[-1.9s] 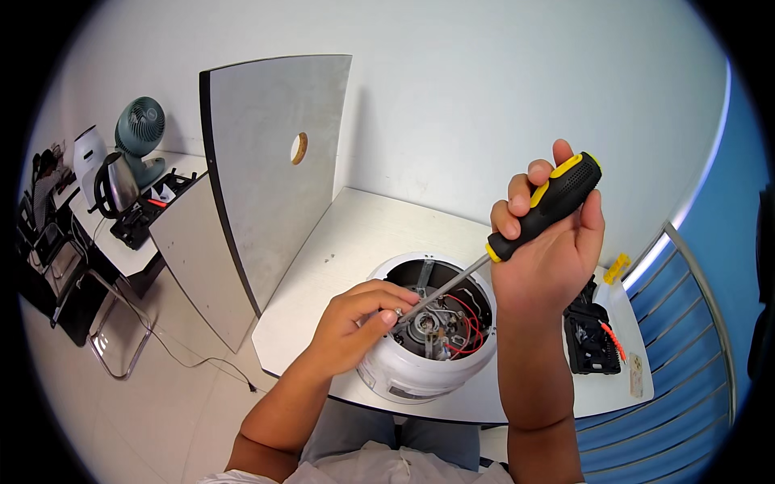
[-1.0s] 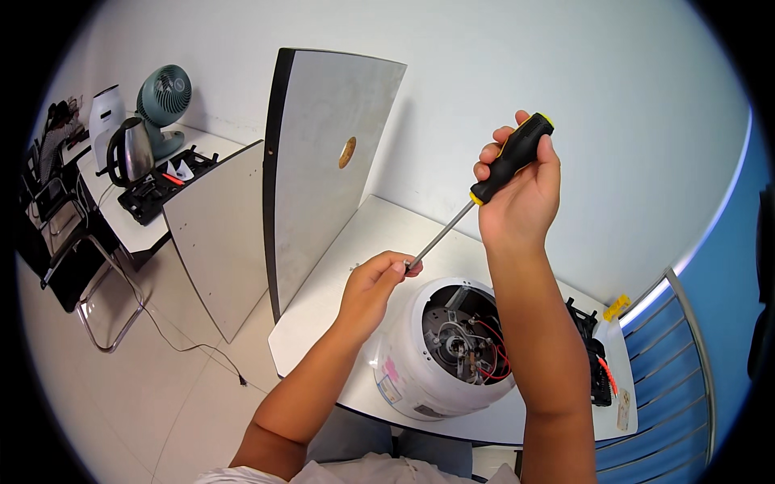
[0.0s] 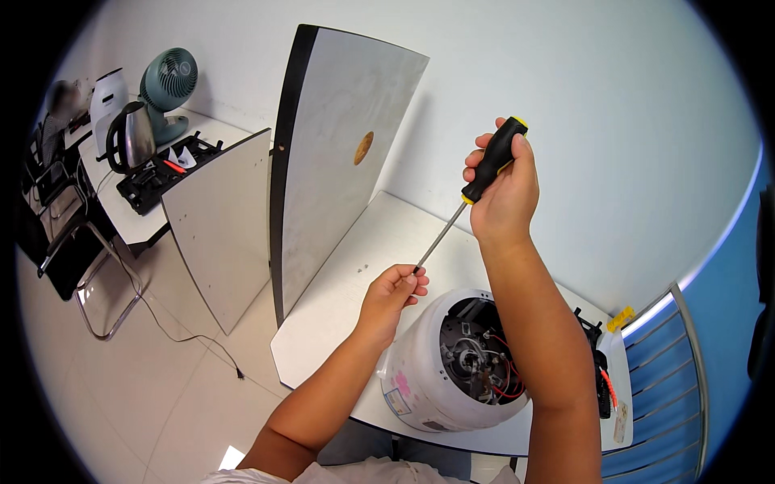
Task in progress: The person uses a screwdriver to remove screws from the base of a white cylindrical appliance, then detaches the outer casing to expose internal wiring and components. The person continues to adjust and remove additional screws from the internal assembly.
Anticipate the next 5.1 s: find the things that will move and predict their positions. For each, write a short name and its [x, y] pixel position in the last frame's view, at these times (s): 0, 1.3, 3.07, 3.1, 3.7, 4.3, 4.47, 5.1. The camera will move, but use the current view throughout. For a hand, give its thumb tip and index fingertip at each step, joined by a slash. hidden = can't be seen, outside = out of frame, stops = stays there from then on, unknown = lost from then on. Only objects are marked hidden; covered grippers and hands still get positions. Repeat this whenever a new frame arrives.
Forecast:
black and yellow screwdriver: [470, 195] [430, 219] [609, 450] [608, 450] [553, 405] [634, 361] [609, 347] [602, 353]
small metal screw: [414, 271] [404, 301] hidden hidden hidden hidden hidden hidden
left hand: [412, 276]/[422, 270] [384, 264]/[421, 265] [381, 254]/[379, 246] [392, 250]/[389, 243] [444, 286]/[471, 286] [445, 285]/[469, 284] [447, 285]/[471, 285] [441, 283]/[467, 285]
right hand: [520, 136]/[498, 125] [455, 154]/[436, 151] [644, 447]/[651, 426] [643, 448]/[649, 426] [591, 387]/[583, 370] [685, 346]/[682, 310] [669, 329]/[663, 287] [662, 332]/[659, 298]

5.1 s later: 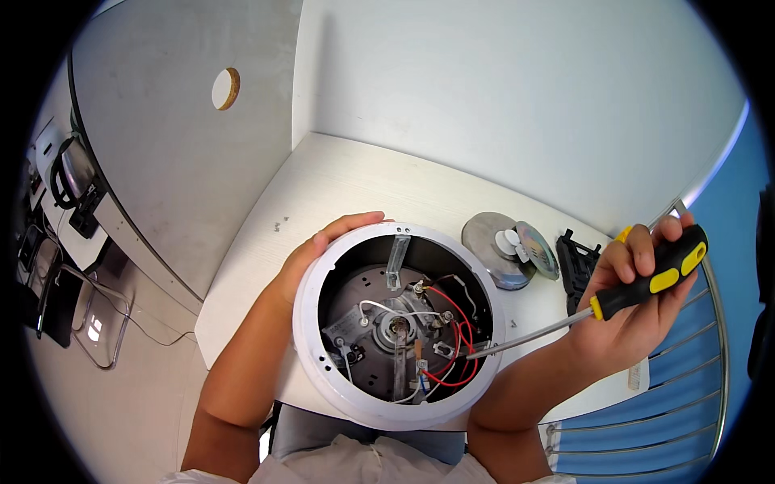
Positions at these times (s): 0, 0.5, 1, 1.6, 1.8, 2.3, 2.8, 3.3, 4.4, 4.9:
black and yellow screwdriver: [602, 306] [564, 306] [562, 312] [570, 314] [569, 313] [566, 321] [503, 275] [526, 283] [617, 281] [561, 303]
white plastic base ring: [400, 324] [402, 324] [401, 323] [403, 325] [401, 324] [402, 324] [407, 323] [417, 321] [408, 318] [406, 322]
left hand: [320, 224]/[384, 219] [320, 223]/[381, 216] [320, 221]/[382, 216] [320, 222]/[384, 217] [321, 222]/[384, 217] [322, 224]/[387, 218] [336, 224]/[388, 218] [346, 230]/[393, 220] [365, 403]/[358, 375] [365, 388]/[358, 370]
right hand: [696, 273]/[687, 214] [696, 285]/[677, 203] [686, 264]/[661, 195] [690, 271]/[667, 189] [690, 269]/[666, 187] [713, 268]/[660, 136] [645, 142]/[555, 46] [654, 146]/[575, 58] [718, 182]/[670, 138] [732, 172]/[622, 84]

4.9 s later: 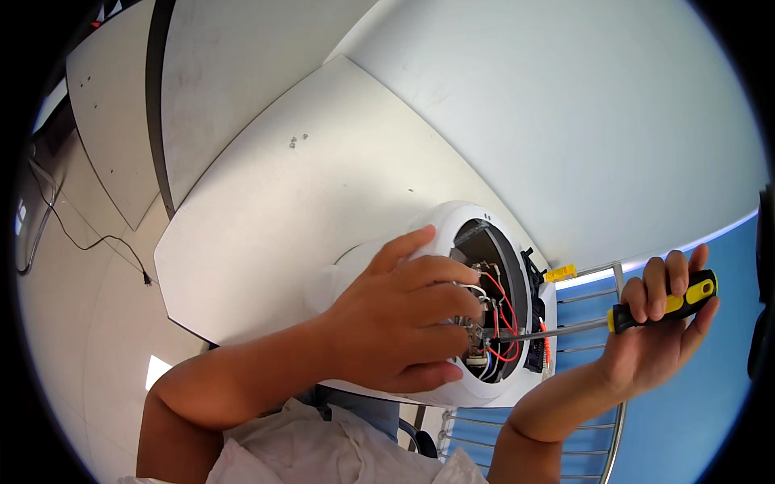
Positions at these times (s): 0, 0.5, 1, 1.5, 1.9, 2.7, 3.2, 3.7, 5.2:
black and yellow screwdriver: [616, 319] [609, 317] [623, 326] [646, 337] [645, 377] [538, 350] [528, 345] [509, 327] [587, 365]
white plastic base ring: [482, 305] [479, 309] [476, 308] [472, 309] [491, 299] [383, 138] stops
left hand: [466, 370]/[436, 349] [457, 367]/[442, 342] [463, 338]/[481, 309] [424, 416]/[425, 348] [440, 407]/[445, 347] [377, 177]/[373, 149] [421, 164]/[418, 134] [429, 198]/[438, 201] unknown
right hand: [716, 298]/[699, 240] [710, 298]/[698, 245] [704, 314]/[697, 247] [712, 312]/[711, 255] [685, 404]/[704, 366] [572, 355]/[577, 339] [562, 348]/[564, 332] [543, 326]/[543, 311] [667, 325]/[659, 310]

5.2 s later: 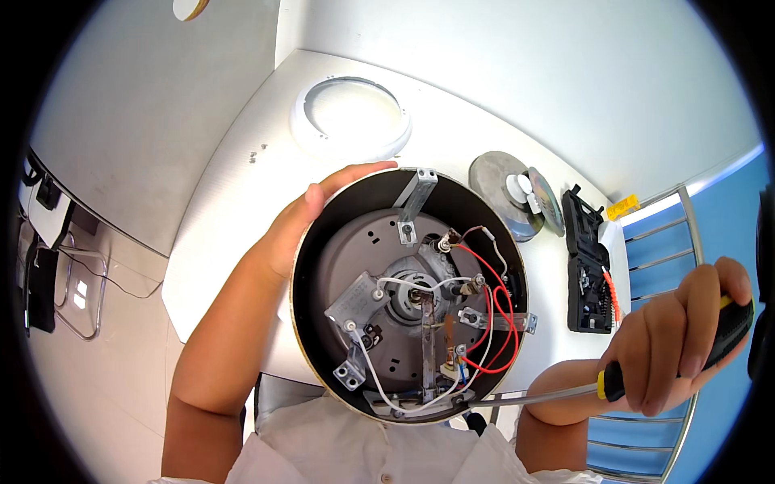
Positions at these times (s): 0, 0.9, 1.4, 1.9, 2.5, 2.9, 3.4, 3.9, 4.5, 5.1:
black and yellow screwdriver: [608, 384] [603, 426] [596, 420] outside outside [588, 473] [587, 430] [609, 431] [632, 427] [631, 429]

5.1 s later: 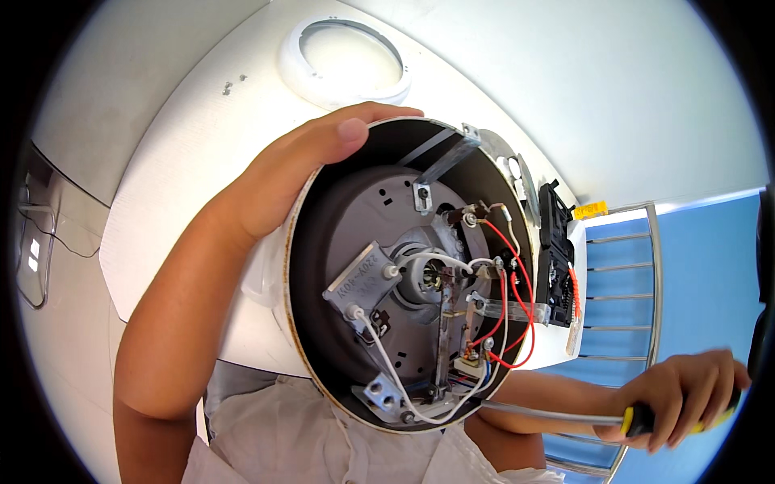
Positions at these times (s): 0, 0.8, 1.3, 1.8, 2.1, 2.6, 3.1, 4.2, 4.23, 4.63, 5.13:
black and yellow screwdriver: [633, 421] [621, 439] [624, 432] [626, 422] [626, 429] [627, 428] [620, 443] [630, 423] [630, 421] [623, 438] [628, 427]

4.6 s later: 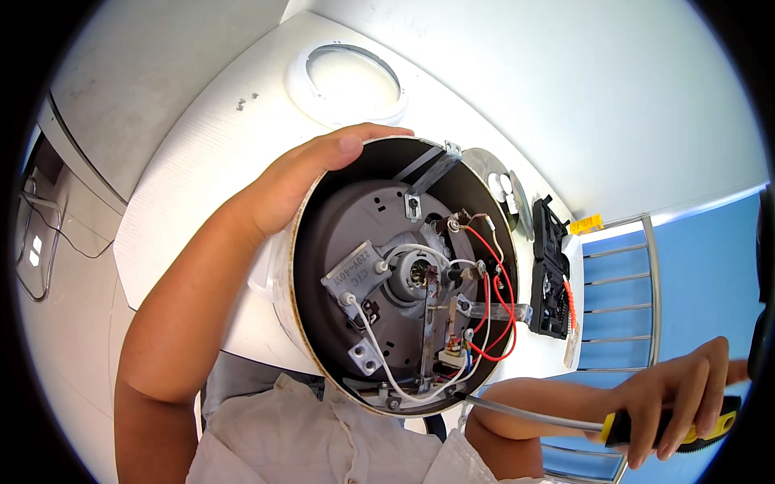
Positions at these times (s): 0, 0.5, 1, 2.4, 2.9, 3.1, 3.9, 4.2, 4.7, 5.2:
black and yellow screwdriver: [613, 428] [614, 412] [615, 410] [618, 408] [623, 408] [624, 407] [636, 421] [628, 427] [614, 435] [619, 426]
small metal screw: [461, 396] [461, 396] [461, 396] [461, 396] [459, 396] [458, 396] [463, 390] [439, 396] hidden hidden

